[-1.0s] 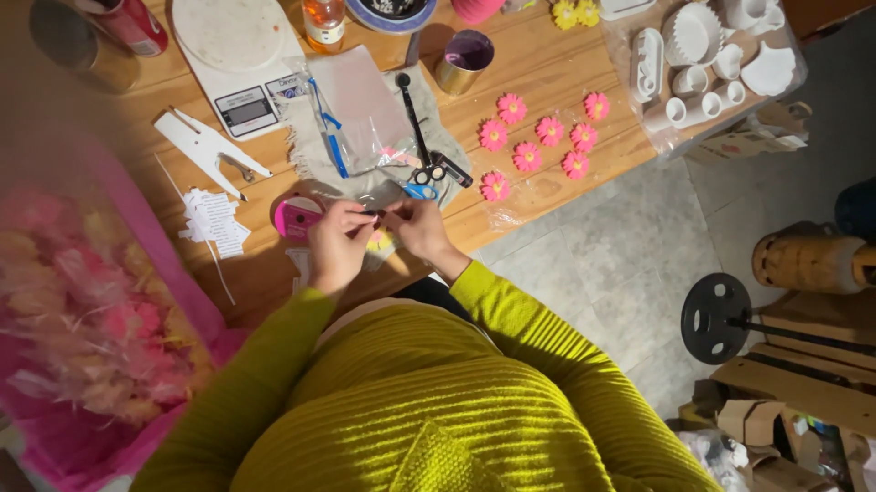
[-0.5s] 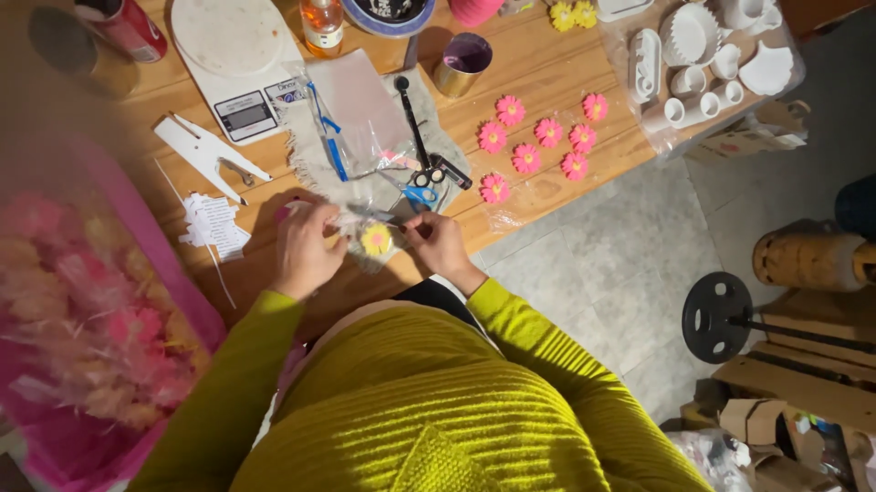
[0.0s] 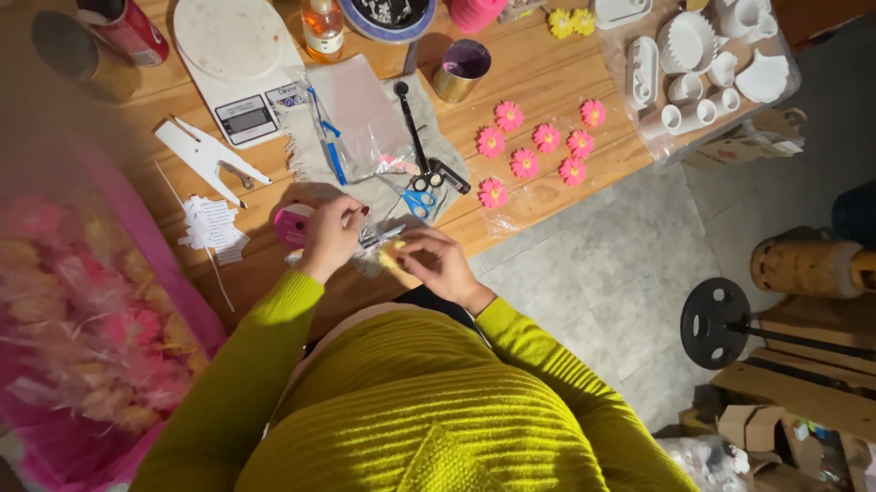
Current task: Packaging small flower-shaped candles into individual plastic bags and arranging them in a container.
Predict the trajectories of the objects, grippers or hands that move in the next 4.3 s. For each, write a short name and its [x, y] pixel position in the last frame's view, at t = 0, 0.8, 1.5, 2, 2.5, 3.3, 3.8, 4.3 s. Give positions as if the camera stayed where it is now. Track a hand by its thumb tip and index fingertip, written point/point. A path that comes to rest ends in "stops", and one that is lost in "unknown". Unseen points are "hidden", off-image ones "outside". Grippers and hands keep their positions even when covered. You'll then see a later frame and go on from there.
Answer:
yellow flower candle in clear plastic bag: [393, 260] [372, 225] [325, 313] [98, 418] [97, 425] hidden hidden hidden
left hand: [362, 211]/[359, 209] [323, 235]/[320, 228] [307, 308]/[296, 288] [12, 426]/[19, 406] [60, 417]/[54, 398] [41, 419]/[54, 405] outside [238, 372]/[234, 353]
right hand: [408, 253]/[405, 248] [406, 206]/[400, 209] [344, 274]/[335, 266] [144, 347]/[154, 343] [89, 417]/[89, 415] [81, 461]/[68, 445] [326, 382]/[319, 374] [396, 350]/[389, 346]

